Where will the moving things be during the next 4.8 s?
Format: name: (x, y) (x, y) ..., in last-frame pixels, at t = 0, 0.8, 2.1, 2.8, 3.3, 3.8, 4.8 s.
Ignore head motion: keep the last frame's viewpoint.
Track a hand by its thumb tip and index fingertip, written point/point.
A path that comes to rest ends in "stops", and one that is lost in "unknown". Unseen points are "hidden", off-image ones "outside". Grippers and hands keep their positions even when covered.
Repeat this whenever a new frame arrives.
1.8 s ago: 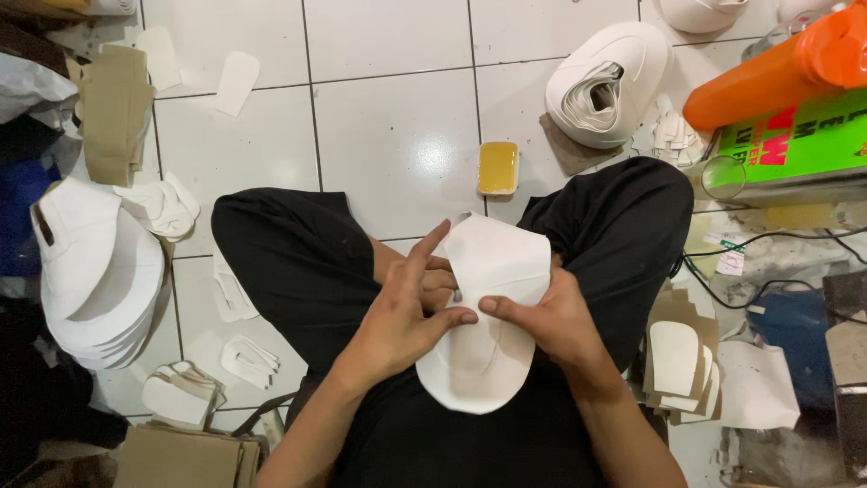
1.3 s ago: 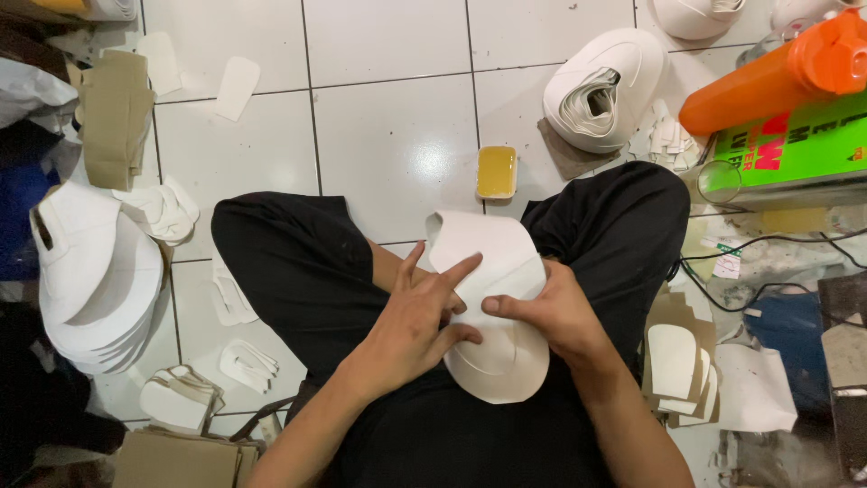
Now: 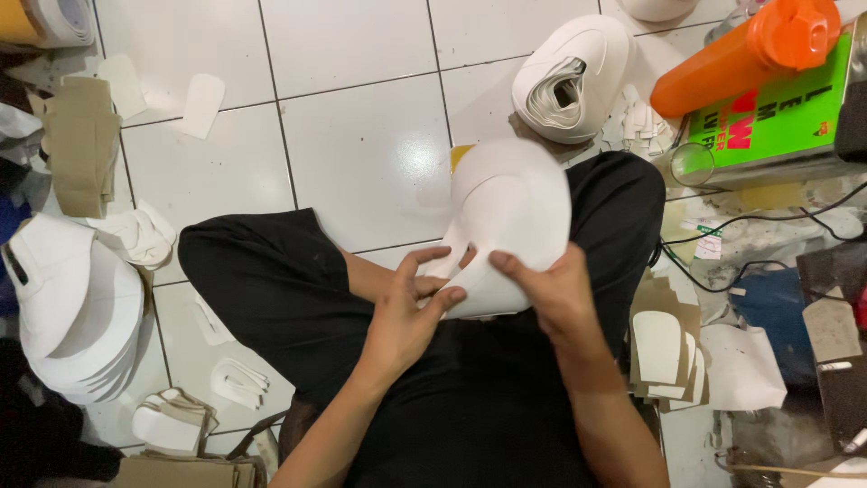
white shoe upper: (507, 228) (485, 256) outside outside stops
nested stack of white shoe uppers: (572, 80) (572, 80) (572, 80) (564, 63) (552, 42) (338, 142) (349, 158)
left hand: (465, 297)/(446, 260) (444, 256)/(465, 229) unknown
right hand: (485, 264)/(510, 245) (544, 220)/(563, 190) outside (523, 133)/(553, 91) (533, 81)/(565, 64) (307, 163)/(350, 120) (499, 172)/(509, 168)

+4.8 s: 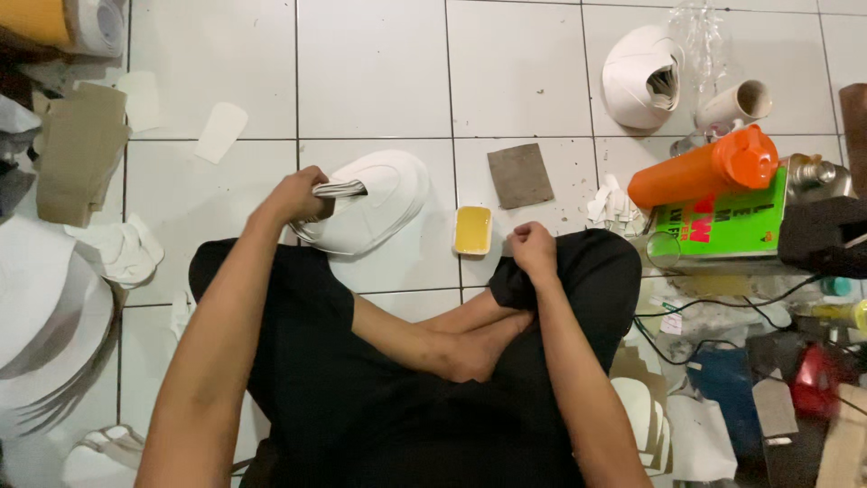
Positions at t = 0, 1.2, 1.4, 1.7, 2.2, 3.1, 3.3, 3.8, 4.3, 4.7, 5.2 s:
nested stack of white shoe uppers: (363, 202) (362, 220) (361, 217) (361, 217) (361, 217) (361, 218) (362, 219) (362, 218) (362, 220) (367, 225) (375, 238)
white glue applicator stick: hidden (522, 210) (507, 206) (520, 222) (572, 195) (485, 227) (491, 222) (490, 241) (495, 249) (496, 251) (489, 247)
white shoe upper: hidden hidden hidden hidden hidden hidden hidden hidden (354, 218) (352, 214) (282, 153)
left hand: (324, 209)/(331, 191) (343, 211)/(279, 221) (403, 242)/(375, 217) (492, 269)/(461, 226) (489, 264)/(457, 237) (361, 216)/(315, 245) (353, 218)/(313, 245) (354, 216)/(312, 246) (330, 219)/(321, 226) (325, 209)/(322, 215) (244, 176)/(254, 143)
right hand: (503, 234)/(512, 231) (521, 221)/(524, 203) (512, 223)/(506, 206) (517, 235)/(520, 231) (567, 202)/(566, 197) (479, 237)/(480, 229) (490, 233)/(493, 225) (496, 239)/(505, 250) (488, 252)/(503, 260) (493, 251)/(507, 260) (494, 253)/(499, 253)

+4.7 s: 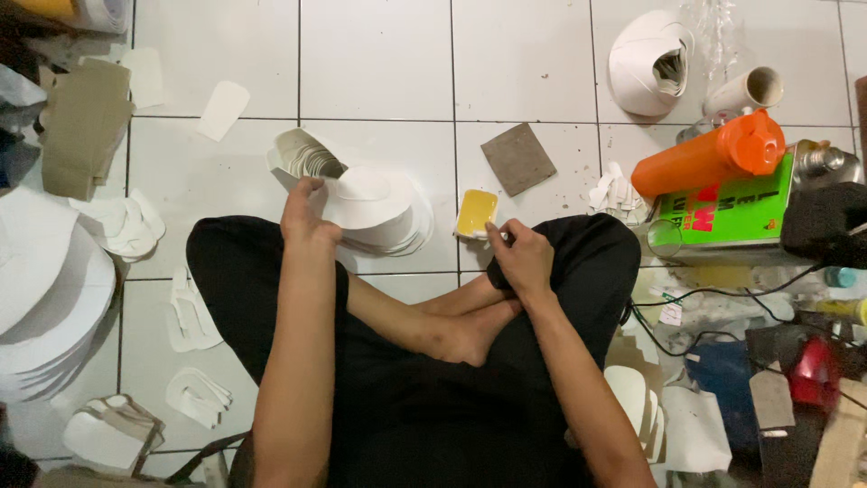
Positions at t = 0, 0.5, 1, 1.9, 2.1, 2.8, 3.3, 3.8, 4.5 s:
white glue applicator stick: (493, 235) (485, 230) (482, 237) (554, 346) (551, 352) (550, 351) (550, 339) (537, 360) (563, 327)
white shoe upper: (349, 194) (275, 124) (331, 266) (427, 374) (431, 373) (438, 375) stops
left hand: (322, 187)/(319, 194) (236, 145)/(248, 113) (253, 249)/(311, 202) (417, 359)/(441, 321) (440, 381)/(444, 322) (448, 380)/(457, 336) (447, 375)/(454, 338) (443, 365)/(447, 328) (447, 372)/(453, 335)
right hand: (490, 235)/(504, 245) (491, 236)/(496, 237) (499, 234)/(494, 236) (558, 367)/(556, 343) (553, 370)/(553, 348) (548, 365)/(548, 346) (548, 357)/(549, 336) (532, 375)/(532, 358) (567, 345)/(566, 326)

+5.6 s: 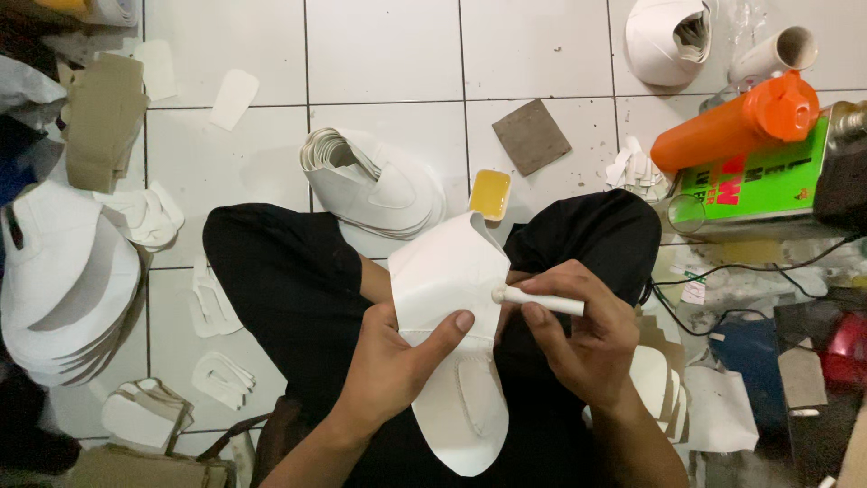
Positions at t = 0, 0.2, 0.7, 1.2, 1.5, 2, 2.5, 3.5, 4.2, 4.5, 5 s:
white glue applicator stick: (538, 300) (531, 311) (526, 329) (523, 336) (521, 340) (547, 324) (547, 309) (503, 321) (492, 406) (482, 372) (546, 295)
white shoe upper: (451, 336) (449, 343) (450, 339) (449, 337) (448, 337) (452, 338) (441, 275) (441, 337) (421, 329) (448, 263) (432, 270)
left hand: (467, 326)/(471, 315) (464, 322)/(468, 315) (460, 317)/(463, 313) (460, 310)/(462, 297) (455, 302)/(458, 279) (448, 307)/(455, 263) (429, 278)/(444, 260) (445, 304)/(455, 299) (442, 270)/(460, 270) (399, 321)/(442, 264) (416, 302)/(430, 261)
right hand: (532, 310)/(529, 295) (523, 321)/(519, 308) (514, 346)/(510, 335) (511, 350)/(506, 340) (509, 362)/(504, 347) (552, 342)/(544, 327) (552, 330)/(552, 310) (511, 335)/(507, 324) (499, 416)/(484, 411) (488, 392)/(476, 383) (546, 298)/(543, 287)

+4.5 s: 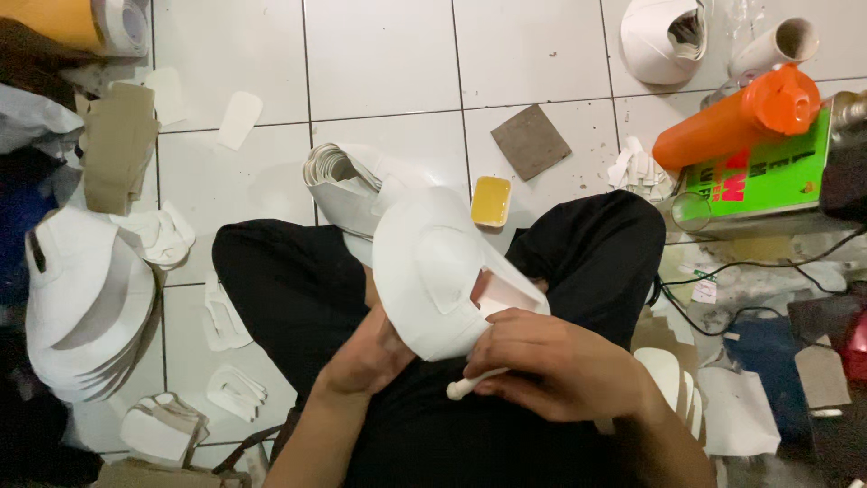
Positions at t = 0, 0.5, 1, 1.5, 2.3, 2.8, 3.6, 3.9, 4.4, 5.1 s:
white glue applicator stick: (477, 381) (538, 302) (520, 301) (493, 318) (485, 368) (507, 320) (515, 319) (596, 232) (499, 199) (503, 218)
white shoe upper: (442, 274) (428, 281) (429, 282) (429, 283) (439, 268) (443, 279) (444, 284) (396, 261) (356, 263) (370, 259)
left hand: (395, 332)/(438, 274) (413, 313)/(427, 272) (418, 320)/(432, 277) (416, 316)/(435, 276) (445, 329)/(455, 304) (449, 333)/(457, 322) (448, 325)/(456, 326) (411, 299)/(405, 286) (358, 309)/(361, 279) (373, 306)/(376, 272)
right hand: (483, 401)/(471, 392) (538, 306)/(535, 295) (514, 304)/(515, 294) (493, 329)/(495, 314) (493, 378)/(483, 365) (497, 328)/(495, 320) (495, 328)/(493, 324) (582, 236)/(586, 228) (492, 207)/(497, 207) (491, 230)/(501, 230)

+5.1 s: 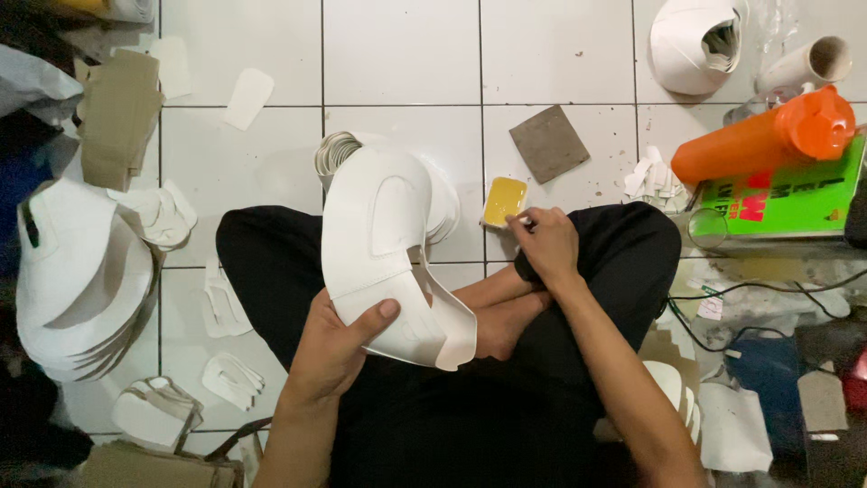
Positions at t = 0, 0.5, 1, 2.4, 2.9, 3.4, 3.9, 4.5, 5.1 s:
white glue applicator stick: (520, 220) (554, 235) (520, 317) (604, 341) (601, 274) (588, 249) (521, 204) (511, 204) (523, 217)
white shoe upper: (387, 260) (416, 272) (441, 295) (390, 241) (251, 45) (238, 31) stops
white shoe upper: hidden hidden hidden hidden hidden hidden (382, 190) (380, 188) (345, 160)
left hand: (393, 312)/(395, 275) (432, 343)/(431, 302) (454, 355)/(454, 313) (371, 270)/(386, 231) (205, 28)/(212, 12) (241, 115)/(234, 112) (359, 201)/(335, 216) (344, 188)/(329, 183) (305, 162)/(307, 155)
right hand: (507, 232)/(517, 231) (554, 243)/(552, 239) (511, 325)/(507, 321) (601, 352)/(588, 339) (605, 275)/(596, 275) (590, 250)/(584, 247) (514, 211)/(521, 209) (505, 212)/(510, 209) (515, 224)/(526, 226)

